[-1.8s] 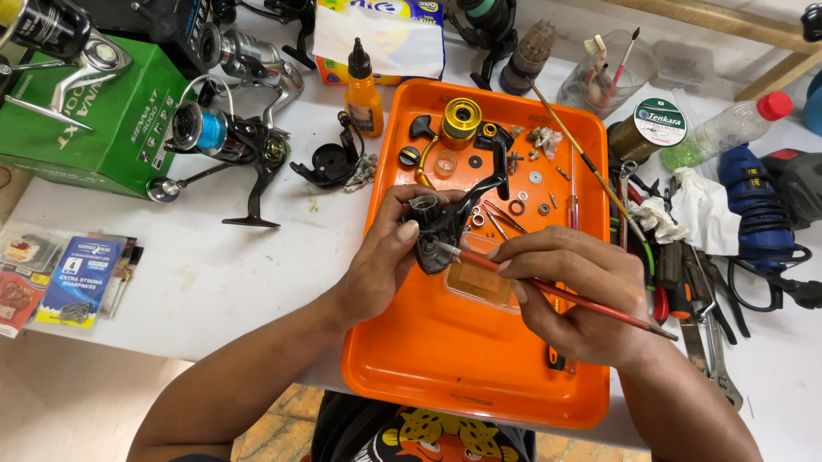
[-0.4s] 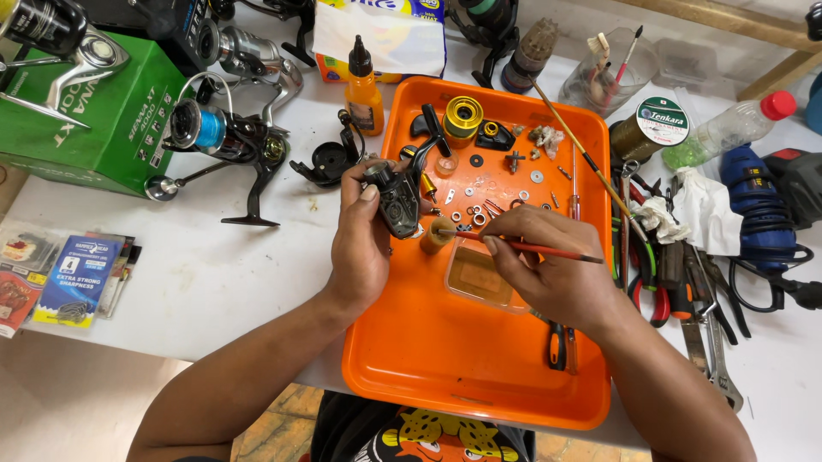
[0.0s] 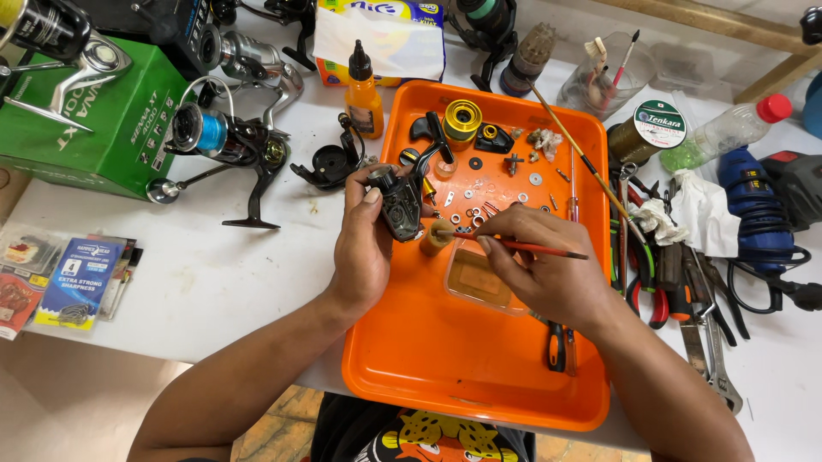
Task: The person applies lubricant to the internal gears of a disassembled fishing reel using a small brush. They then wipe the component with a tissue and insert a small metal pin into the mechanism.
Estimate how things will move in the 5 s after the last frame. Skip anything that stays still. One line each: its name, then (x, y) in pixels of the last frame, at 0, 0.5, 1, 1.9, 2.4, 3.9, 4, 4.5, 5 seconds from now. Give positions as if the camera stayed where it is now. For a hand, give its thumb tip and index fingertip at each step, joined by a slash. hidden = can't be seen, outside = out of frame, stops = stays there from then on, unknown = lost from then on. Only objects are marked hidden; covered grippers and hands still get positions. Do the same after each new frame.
black fishing reel body: (401, 204) (427, 225) (435, 234) (440, 236) (442, 235) (408, 210) (405, 210) (426, 225) (436, 234)
red-handled paintbrush: (516, 245) (561, 270) (561, 277) (556, 290) (555, 290) (516, 245) (536, 246) (567, 263) (556, 277)
left hand: (373, 194)/(389, 171) (394, 221)/(421, 190) (407, 233)/(434, 198) (412, 235)/(440, 202) (414, 234)/(441, 204) (383, 201)/(396, 179) (380, 198)/(394, 176) (399, 226)/(422, 194) (410, 231)/(435, 203)
right hand: (486, 237)/(481, 234) (523, 262)/(512, 250) (521, 263)/(508, 260) (510, 275)/(500, 273) (508, 277)/(498, 278) (484, 236)/(479, 234) (499, 235)/(492, 234) (540, 259)/(527, 248) (515, 269)/(505, 262)

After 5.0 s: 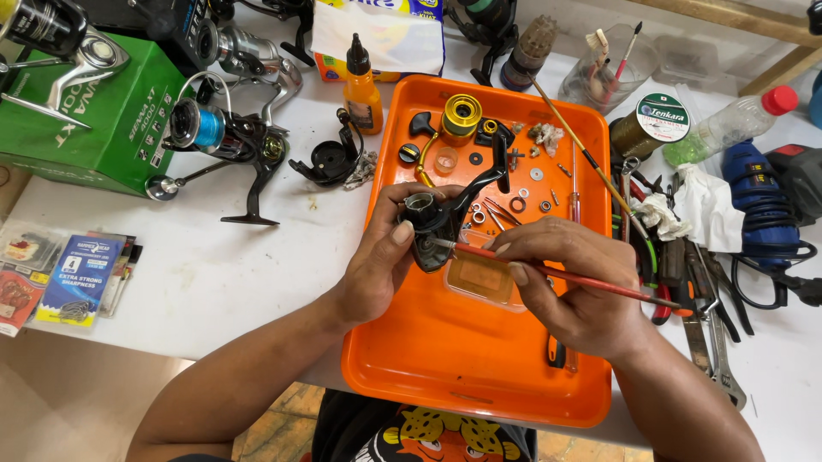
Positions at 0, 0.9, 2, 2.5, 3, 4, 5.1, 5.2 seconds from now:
black fishing reel body: (434, 230) (436, 229) (402, 203) (416, 209) (440, 232) stops
red-handled paintbrush: (555, 272) (555, 273) (511, 241) (595, 257) (559, 277) (560, 272) (577, 248) (572, 250)
left hand: (407, 227)/(433, 198) (411, 225)/(435, 198) (374, 194)/(388, 172) (389, 213)/(410, 184) (414, 231)/(442, 200) (419, 234)/(448, 209) stops
right hand: (514, 265)/(504, 257) (521, 265)/(507, 259) (477, 232)/(469, 228) (563, 248)/(550, 240) (523, 270)/(514, 265) (524, 267)/(511, 258) (542, 239)/(535, 241) (532, 243)/(527, 242)

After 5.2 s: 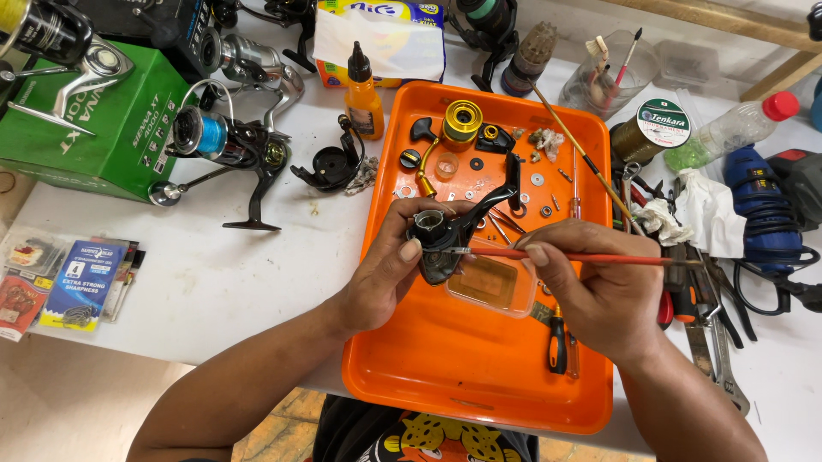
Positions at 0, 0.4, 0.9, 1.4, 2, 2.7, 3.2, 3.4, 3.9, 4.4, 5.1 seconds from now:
black fishing reel body: (441, 243) (442, 242) (442, 241) (390, 200) (404, 208) (408, 210) (436, 238) (436, 238) (437, 239) (438, 239) (405, 212)
red-handled paintbrush: (572, 257) (562, 267) (570, 259) (557, 248) (505, 252) (591, 254) (565, 268) (562, 270) (562, 280) (559, 281) (602, 259)
left hand: (415, 245)/(445, 215) (415, 245)/(447, 215) (419, 243)/(446, 214) (359, 195)/(376, 168) (377, 200)/(391, 177) (381, 211)/(400, 179) (409, 238)/(440, 209) (409, 238)/(437, 207) (411, 236)/(439, 210) (414, 237)/(445, 212) (374, 209)/(399, 181)
right hand: (532, 250)/(527, 249) (525, 259)/(515, 258) (530, 250)/(527, 252) (502, 231)/(507, 229) (471, 240)/(473, 241) (560, 248)/(548, 239) (534, 263)/(517, 254) (529, 263)/(515, 258) (531, 275)/(518, 265) (521, 276)/(508, 268) (566, 245)/(554, 247)

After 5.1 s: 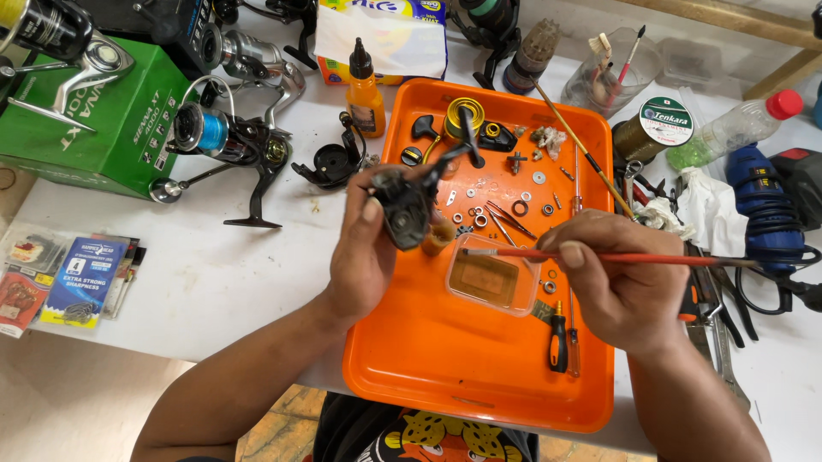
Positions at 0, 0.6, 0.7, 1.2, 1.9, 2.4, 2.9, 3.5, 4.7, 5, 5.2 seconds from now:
black fishing reel body: (406, 210) (406, 206) (405, 205) (400, 203) (426, 230) (429, 231) (429, 232) (430, 233) (431, 232) (437, 233) (442, 233)
red-handled paintbrush: (604, 258) (509, 246) (509, 247) (586, 258) (544, 285) (547, 287) (544, 284) (547, 274) (554, 269) stops
left hand: (375, 207)/(400, 179) (378, 198)/(394, 175) (378, 198)/(394, 175) (373, 200)/(392, 172) (400, 225)/(429, 198) (403, 226)/(430, 199) (405, 229)/(433, 202) (402, 231)/(431, 201) (402, 231)/(429, 201) (415, 236)/(438, 206) (424, 244)/(447, 212)
right hand: (568, 243)/(555, 246) (476, 241)/(475, 235) (475, 241)/(474, 235) (553, 248)/(542, 241) (509, 275)/(500, 270) (510, 282)/(502, 277) (512, 275)/(502, 273) (512, 269)/(504, 261) (507, 265)/(503, 257) (520, 264)/(512, 253) (517, 270)/(510, 259)

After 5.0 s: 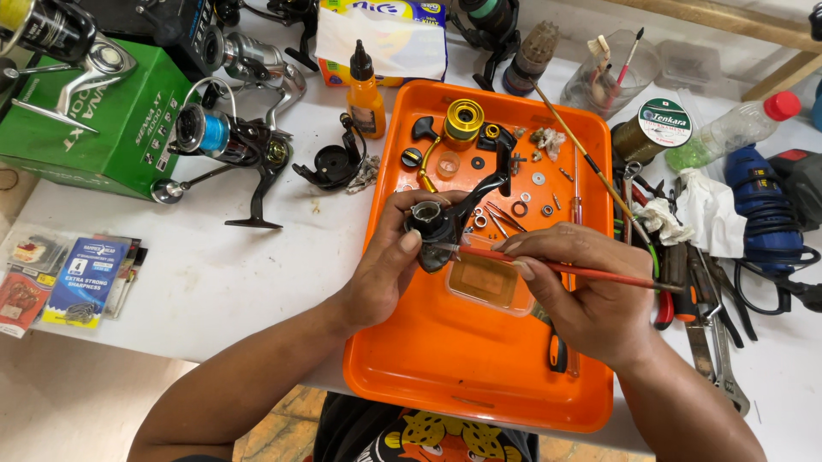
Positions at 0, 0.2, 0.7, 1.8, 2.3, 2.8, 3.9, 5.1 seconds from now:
black fishing reel body: (438, 232) (442, 233) (440, 233) (437, 236) (423, 234) (440, 248) (358, 165) (327, 140)
red-handled paintbrush: (560, 268) (557, 272) (558, 275) (563, 275) (650, 272) (669, 213) (538, 224) (467, 166)
clear rectangular plastic tub of oil: (488, 278) (488, 278) (488, 278) (488, 278) (488, 278) (488, 278) (488, 276) (419, 223)
left hand: (416, 235)/(439, 206) (425, 243)/(448, 211) (417, 243)/(444, 211) (409, 237)/(436, 206) (390, 232)/(421, 194) (421, 247)/(455, 179) (338, 177)/(331, 96) (321, 161)/(279, 59)
right hand: (521, 263)/(512, 253) (517, 269)/(510, 258) (522, 271)/(515, 260) (521, 266)/(514, 259) (623, 258)/(602, 246) (669, 206)/(624, 193) (486, 309)/(504, 214) (418, 264)/(431, 172)

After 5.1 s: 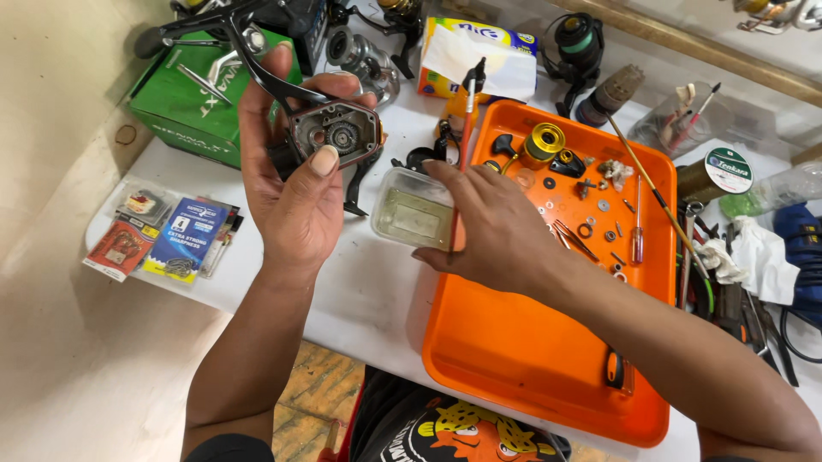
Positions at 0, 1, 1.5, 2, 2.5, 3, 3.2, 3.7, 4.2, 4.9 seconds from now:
black fishing reel body: (330, 133) (404, 153) (453, 149) (452, 176) (456, 196) (468, 213) (469, 214) (471, 218) stops
red-handled paintbrush: (462, 160) (552, 193) (501, 221) (521, 237) (637, 271) (548, 277) (546, 276) (645, 278) (628, 275) (589, 287)
clear rectangular plastic tub of oil: (417, 212) (326, 230) stops
small tan grease pot: hidden (493, 234) (481, 257) (484, 275) stops
left hand: (325, 152)/(285, 58) (399, 170)/(383, 86) (449, 167)/(437, 80) (447, 193)/(438, 119) (455, 211)/(448, 143) (466, 222)/(469, 165) (468, 223)/(470, 167) (456, 223)/(471, 172) (459, 228)/(474, 175) (460, 229)/(475, 178)
right hand: (418, 256)/(429, 166) (497, 251)/(516, 192) (473, 270)/(472, 223) (487, 298)/(485, 228) (602, 261)/(564, 261) (523, 275)/(514, 274) (520, 273)/(514, 275) (639, 275)/(584, 264) (621, 263)/(596, 254) (575, 277)/(559, 269)

